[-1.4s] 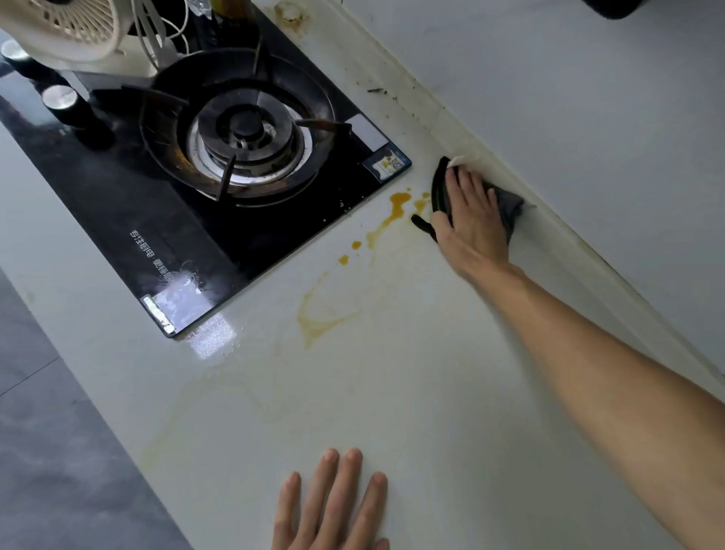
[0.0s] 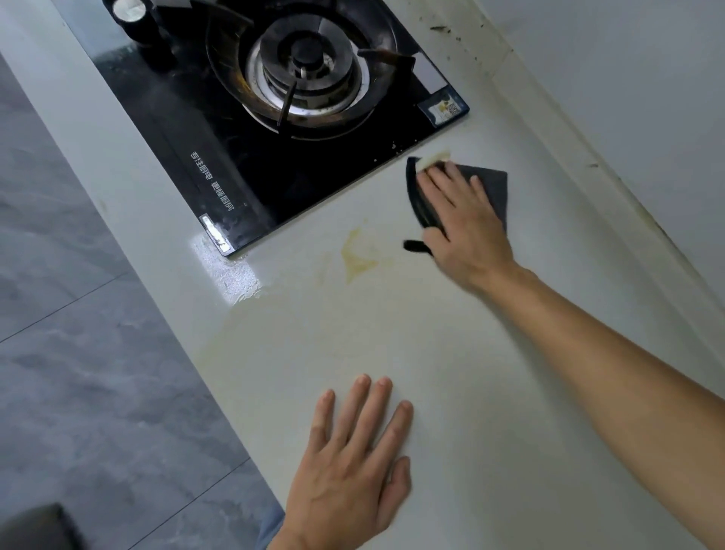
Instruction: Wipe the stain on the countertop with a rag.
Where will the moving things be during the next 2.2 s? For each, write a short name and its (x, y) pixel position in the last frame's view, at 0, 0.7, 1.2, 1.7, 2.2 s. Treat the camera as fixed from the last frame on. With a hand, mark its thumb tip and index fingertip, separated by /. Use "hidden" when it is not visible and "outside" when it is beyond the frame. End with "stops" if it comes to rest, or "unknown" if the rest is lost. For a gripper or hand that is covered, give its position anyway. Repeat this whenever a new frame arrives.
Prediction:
dark gray rag: (460, 204) (344, 271) (331, 313) (263, 302) (237, 329)
left hand: (396, 453)/(398, 402) (397, 454)/(395, 402) (380, 476)/(381, 417) (375, 514)/(373, 444) (375, 516)/(365, 457)
right hand: (433, 228)/(425, 174) (322, 315)/(304, 250) (322, 361)/(285, 303) (254, 350)/(215, 296) (227, 376)/(187, 321)

